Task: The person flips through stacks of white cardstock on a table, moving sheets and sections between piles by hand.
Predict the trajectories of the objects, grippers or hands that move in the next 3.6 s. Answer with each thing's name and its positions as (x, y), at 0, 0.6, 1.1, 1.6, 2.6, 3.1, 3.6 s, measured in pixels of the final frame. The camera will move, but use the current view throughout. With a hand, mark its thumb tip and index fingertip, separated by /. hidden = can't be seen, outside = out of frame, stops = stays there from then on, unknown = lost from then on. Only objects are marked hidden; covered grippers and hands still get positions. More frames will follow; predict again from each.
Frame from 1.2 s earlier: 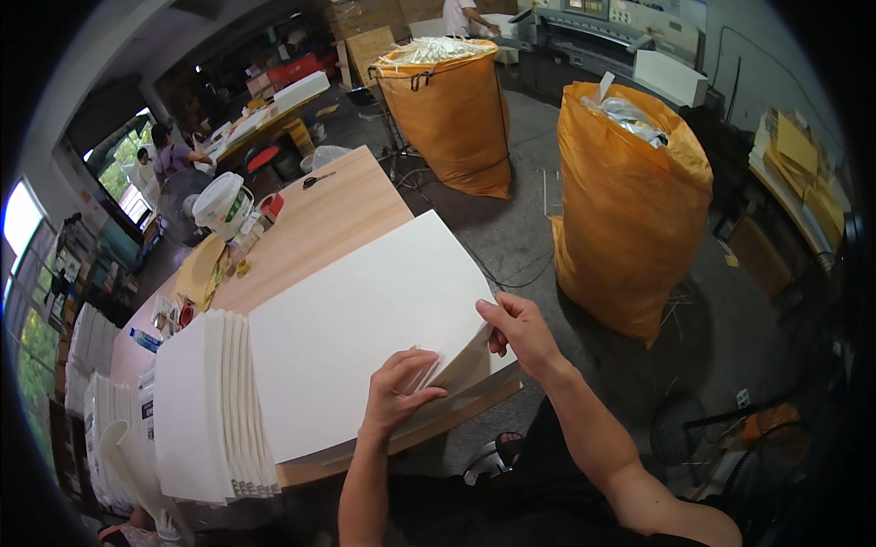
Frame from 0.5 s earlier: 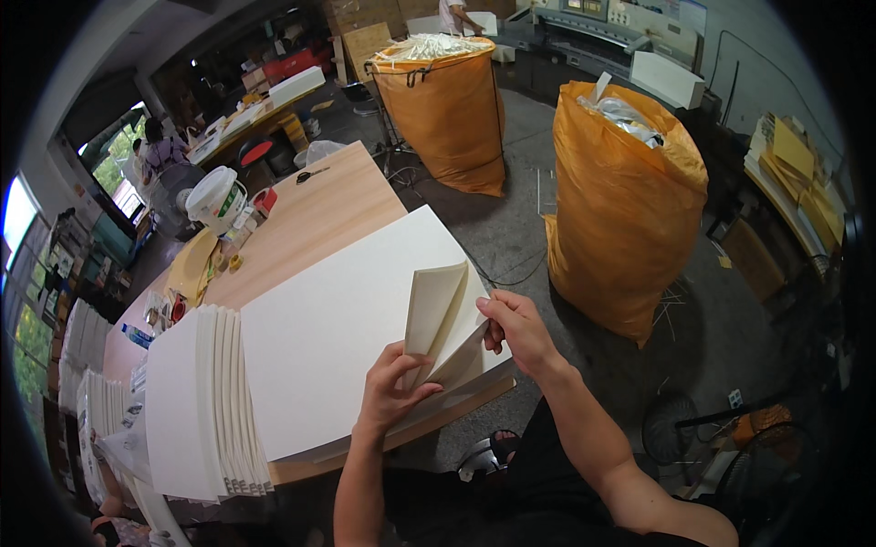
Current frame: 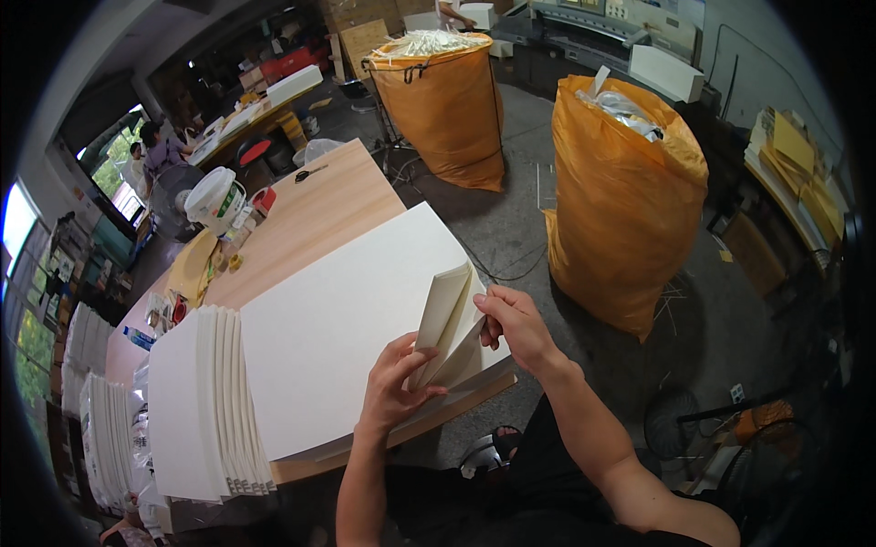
bunch of white cardstock sheets: (356, 321) (357, 321) (360, 323) (369, 323) (348, 326) (359, 382) (172, 422)
left hand: (442, 380)/(435, 350) (440, 382)/(440, 351) (441, 388)/(445, 353) (444, 370)/(439, 338) (446, 364)/(448, 332) (303, 512)/(306, 494) outside/(274, 543)
right hand: (478, 296)/(489, 319) (479, 299)/(493, 321) (462, 396)/(456, 366) (503, 349)/(511, 343) (478, 322)/(470, 312) (505, 351)/(496, 325) (209, 325)/(206, 314)

